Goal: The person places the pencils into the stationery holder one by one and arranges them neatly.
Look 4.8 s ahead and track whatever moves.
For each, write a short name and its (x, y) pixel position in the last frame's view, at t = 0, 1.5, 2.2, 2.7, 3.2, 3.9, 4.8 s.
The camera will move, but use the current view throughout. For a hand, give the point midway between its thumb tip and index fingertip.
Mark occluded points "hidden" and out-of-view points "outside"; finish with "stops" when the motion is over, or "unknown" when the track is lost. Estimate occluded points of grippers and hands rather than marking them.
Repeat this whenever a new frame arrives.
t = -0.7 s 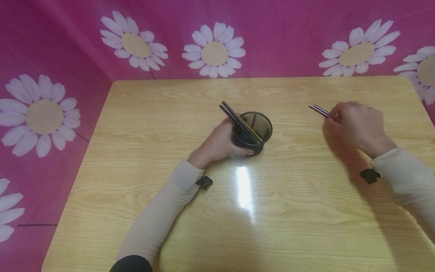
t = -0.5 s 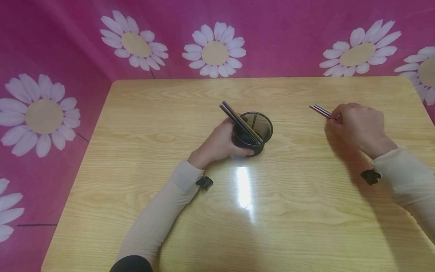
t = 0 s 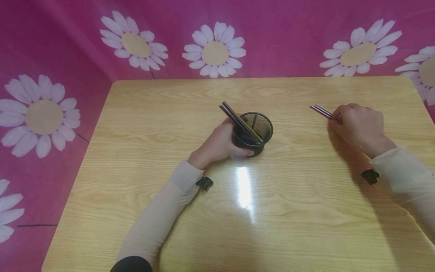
red pencil: (338, 123) (334, 125) (309, 116) (288, 108) (276, 102) (260, 94) (250, 113)
right hand: (331, 122) (331, 123) (307, 113) (288, 105) (278, 102) (263, 95) (252, 110)

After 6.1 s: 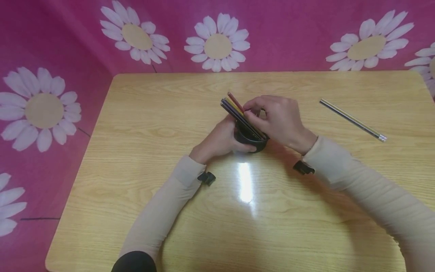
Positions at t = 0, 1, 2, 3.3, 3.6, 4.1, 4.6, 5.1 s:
dark blue pencil: (352, 121) (352, 121) (352, 121) (352, 121) (350, 118) (346, 120) (337, 116) (317, 112)
right hand: (247, 111) (278, 101) (314, 108) (339, 116) (342, 116) (340, 116) (332, 111) (316, 107)

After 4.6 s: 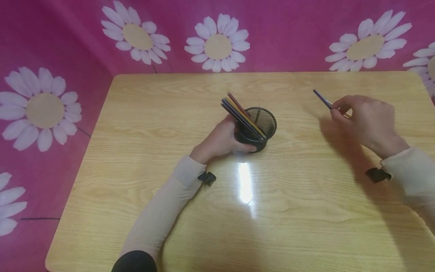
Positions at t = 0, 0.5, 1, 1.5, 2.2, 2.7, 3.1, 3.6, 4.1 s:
dark blue pencil: (337, 114) (318, 108) (309, 105) (300, 103) (284, 98) (271, 92) (267, 89) (257, 102) (251, 107)
right hand: (331, 111) (316, 106) (308, 103) (300, 101) (286, 98) (274, 94) (271, 90) (259, 99) (252, 105)

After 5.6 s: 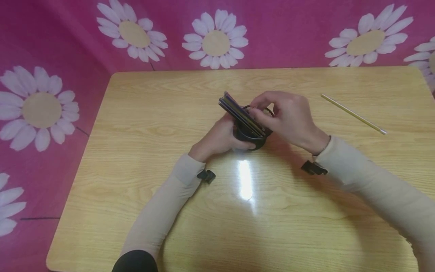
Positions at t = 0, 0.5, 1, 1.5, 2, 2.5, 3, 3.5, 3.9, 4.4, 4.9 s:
yellow pencil: (353, 114) (353, 114) (353, 114) (353, 114) (353, 114) (353, 114) (351, 112) (349, 113) (338, 110) (311, 105) (298, 103)
right hand: (254, 109) (280, 101) (304, 100) (322, 100) (338, 99) (342, 105) (344, 109) (344, 110) (333, 107) (310, 104) (297, 101)

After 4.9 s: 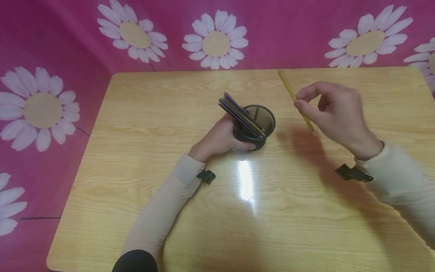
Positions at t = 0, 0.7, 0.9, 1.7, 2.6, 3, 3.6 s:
yellow pencil: (297, 103) (271, 100) (265, 98) (250, 87) (243, 108) (240, 114) (240, 115)
right hand: (297, 101) (276, 101) (272, 100) (258, 89) (248, 108) (245, 115) (245, 117)

